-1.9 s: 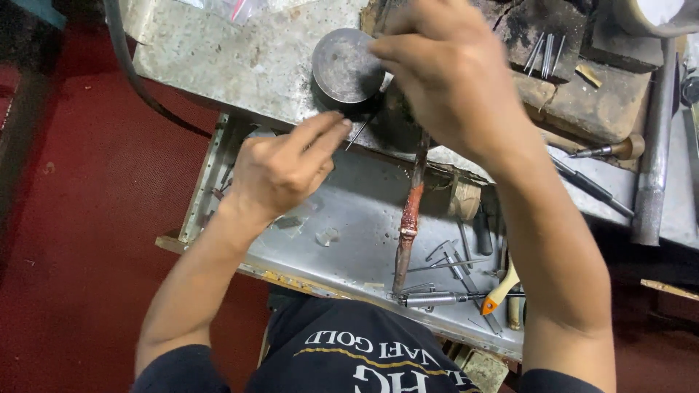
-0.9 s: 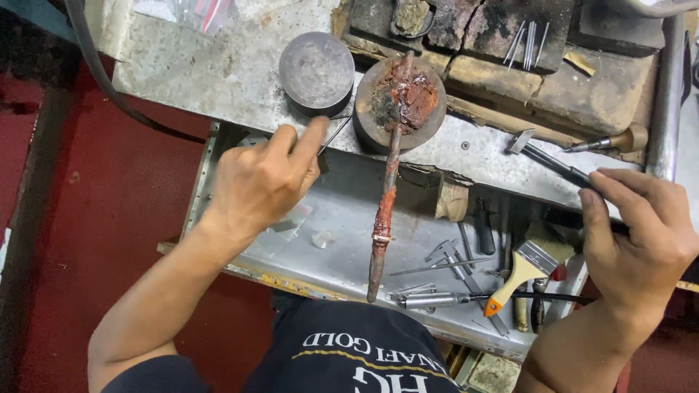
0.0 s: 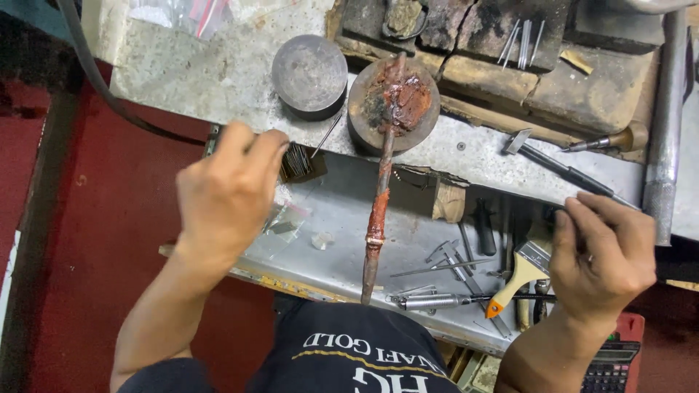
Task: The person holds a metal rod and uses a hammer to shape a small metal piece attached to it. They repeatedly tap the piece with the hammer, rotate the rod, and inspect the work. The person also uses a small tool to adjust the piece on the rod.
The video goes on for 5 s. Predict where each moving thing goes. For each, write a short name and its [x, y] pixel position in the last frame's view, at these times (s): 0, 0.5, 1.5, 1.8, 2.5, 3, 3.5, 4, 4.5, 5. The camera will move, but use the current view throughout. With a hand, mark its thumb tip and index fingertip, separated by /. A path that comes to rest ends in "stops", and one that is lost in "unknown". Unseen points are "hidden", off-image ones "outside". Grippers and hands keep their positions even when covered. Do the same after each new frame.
short dark metal pick: hidden hidden [282, 81] [282, 83] [283, 81] [283, 82] [268, 81] [261, 84] [289, 93] [256, 81]
left hand: [288, 142]/[279, 143] [415, 0]/outside [301, 82]/[301, 79] [299, 83]/[298, 78] [299, 83]/[299, 79] [300, 82]/[297, 79] [301, 80]/[295, 76] [291, 73]/[287, 76] [291, 89]/[286, 83] [284, 72]/[279, 74]
right hand: [566, 207]/[571, 200] [585, 179]/[585, 171] [582, 181]/[581, 169] stops

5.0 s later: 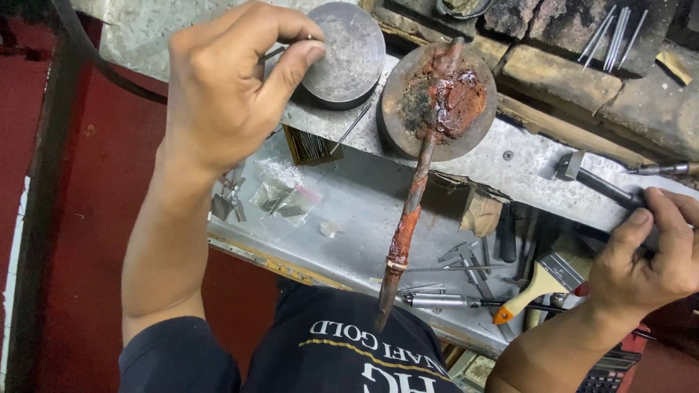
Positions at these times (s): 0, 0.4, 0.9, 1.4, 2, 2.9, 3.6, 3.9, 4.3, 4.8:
left hand: [320, 39]/[314, 41] [324, 38]/[318, 39] [316, 33]/[317, 35] [309, 34]/[313, 40] [311, 33]/[315, 33] [306, 42]/[304, 43] [308, 43]/[301, 46] [305, 41]/[301, 45] [307, 39]/[298, 43] [300, 50]/[303, 54]

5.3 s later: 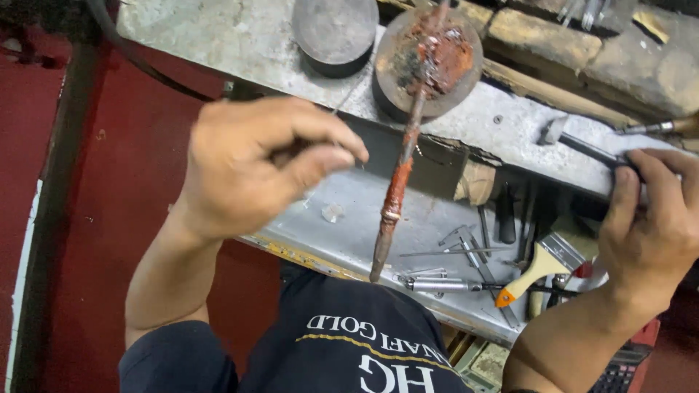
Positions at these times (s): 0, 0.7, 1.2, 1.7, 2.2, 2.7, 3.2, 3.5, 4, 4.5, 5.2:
small hammer with dark handle: [612, 160] [640, 227] [635, 229] [631, 228] [588, 241] [524, 244] [498, 245] [498, 244] [522, 238] [529, 230] [619, 180]
short dark metal pick: [317, 147] [418, 216] [425, 221] [428, 220] [429, 220] [428, 222] [427, 227] [427, 226] [425, 217] [374, 178] [350, 132]
left hand: [346, 157]/[357, 149] [417, 221]/[403, 208] [418, 222]/[398, 213] [419, 222]/[391, 212] [416, 218]/[383, 214] [415, 217]/[387, 212] [395, 197]/[389, 214] [393, 200]/[390, 216] [422, 216]/[402, 212] [399, 201]/[403, 192] [360, 146]/[363, 121]
right hand: [632, 166]/[631, 155] [646, 245]/[654, 226] [644, 247]/[645, 227] [640, 245]/[644, 226] [597, 253]/[600, 231] [540, 260]/[541, 233] [516, 262]/[515, 234] [517, 260]/[516, 235] [538, 253]/[539, 229] [539, 237]/[537, 220] [626, 192]/[636, 174]

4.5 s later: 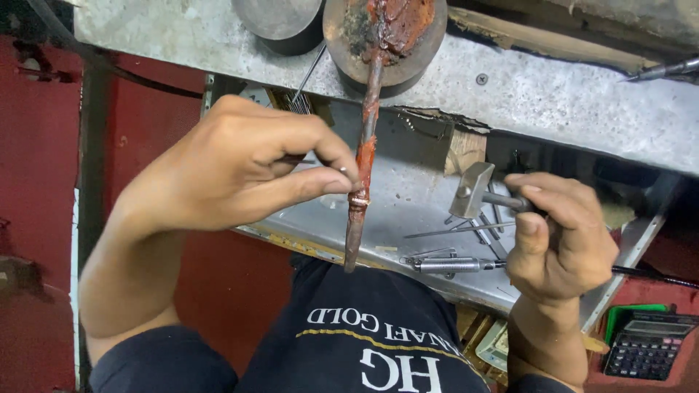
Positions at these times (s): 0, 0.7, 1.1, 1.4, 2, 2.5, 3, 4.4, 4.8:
small hammer with dark handle: [518, 204] [627, 137] [652, 109] [652, 110] [653, 103] [653, 104] [646, 104] [451, 199] [438, 196]
short dark metal pick: [317, 164] [300, 112] [309, 83] [272, 53] [265, 73] [287, 62] stops
long thin steel punch: [309, 73] [309, 73] [309, 73] [309, 73] [309, 73] [310, 73] [291, 178] [347, 206] [357, 222]
left hand: [346, 187]/[353, 176] [315, 129]/[313, 101] [313, 94]/[306, 82] [274, 66]/[264, 55] [299, 67]/[268, 66] [280, 86]/[303, 88] [295, 184]/[303, 171] [354, 207]/[371, 190] [361, 243]/[372, 221]
right hand: [527, 212]/[528, 192] [635, 151]/[650, 128] [664, 122]/[669, 105] [660, 124]/[672, 105] [665, 116]/[673, 99] [663, 117]/[670, 98] [659, 115]/[667, 99] [398, 211]/[402, 198] [390, 218]/[383, 215]

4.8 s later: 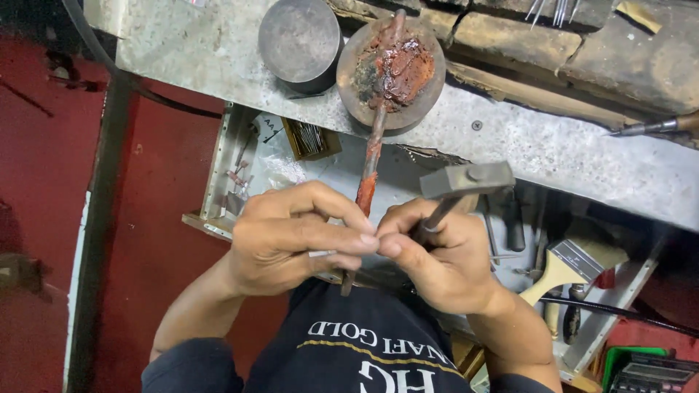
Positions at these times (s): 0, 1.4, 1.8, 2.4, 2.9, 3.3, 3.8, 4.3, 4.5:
small hammer with dark handle: [431, 224] hidden hidden [635, 209] [500, 294] [489, 287] [488, 297] [485, 295] [536, 328]
long thin steel punch: [355, 242] [355, 222] [356, 225] [369, 238] [384, 243] [387, 247] [384, 254] [385, 254] [382, 249]
left hand: [357, 262]/[368, 243] [364, 229]/[353, 222] [363, 232]/[355, 223] [361, 215]/[355, 226] [354, 204]/[339, 237] [362, 206]/[343, 236] [363, 205]/[349, 236] [362, 209]/[352, 234] [348, 206]/[343, 236]

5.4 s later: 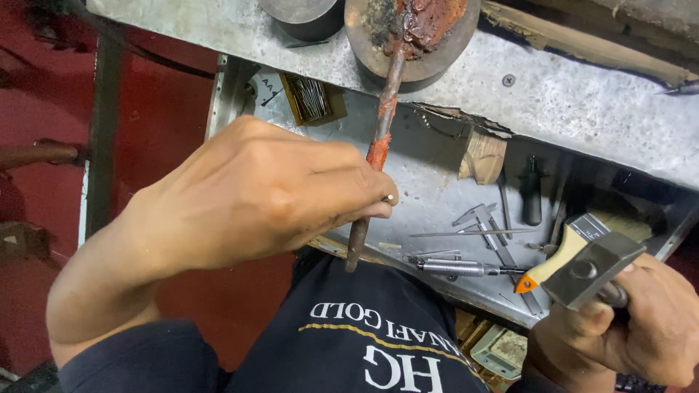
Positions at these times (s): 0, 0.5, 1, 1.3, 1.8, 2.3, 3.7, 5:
small hammer with dark handle: [612, 294] [593, 292] [566, 288] [528, 281] [510, 282] [686, 243] [649, 132] [669, 72]
long thin steel punch: [388, 199] [396, 205] [398, 209] [399, 221] [399, 228] [375, 183] [333, 172] [321, 184]
left hand: [374, 191]/[360, 200] [354, 170]/[359, 197] [358, 171]/[362, 200] [360, 168]/[350, 210] [368, 172]/[355, 212] [371, 192]/[359, 193] [345, 187]/[359, 176] [341, 195]/[351, 182]
right hand: [600, 297]/[593, 269] [594, 288]/[595, 260] [565, 290]/[574, 258] [547, 294]/[553, 251] [545, 325]/[558, 294] [678, 268]/[685, 247] [661, 154]/[681, 136] [385, 254]/[350, 220]

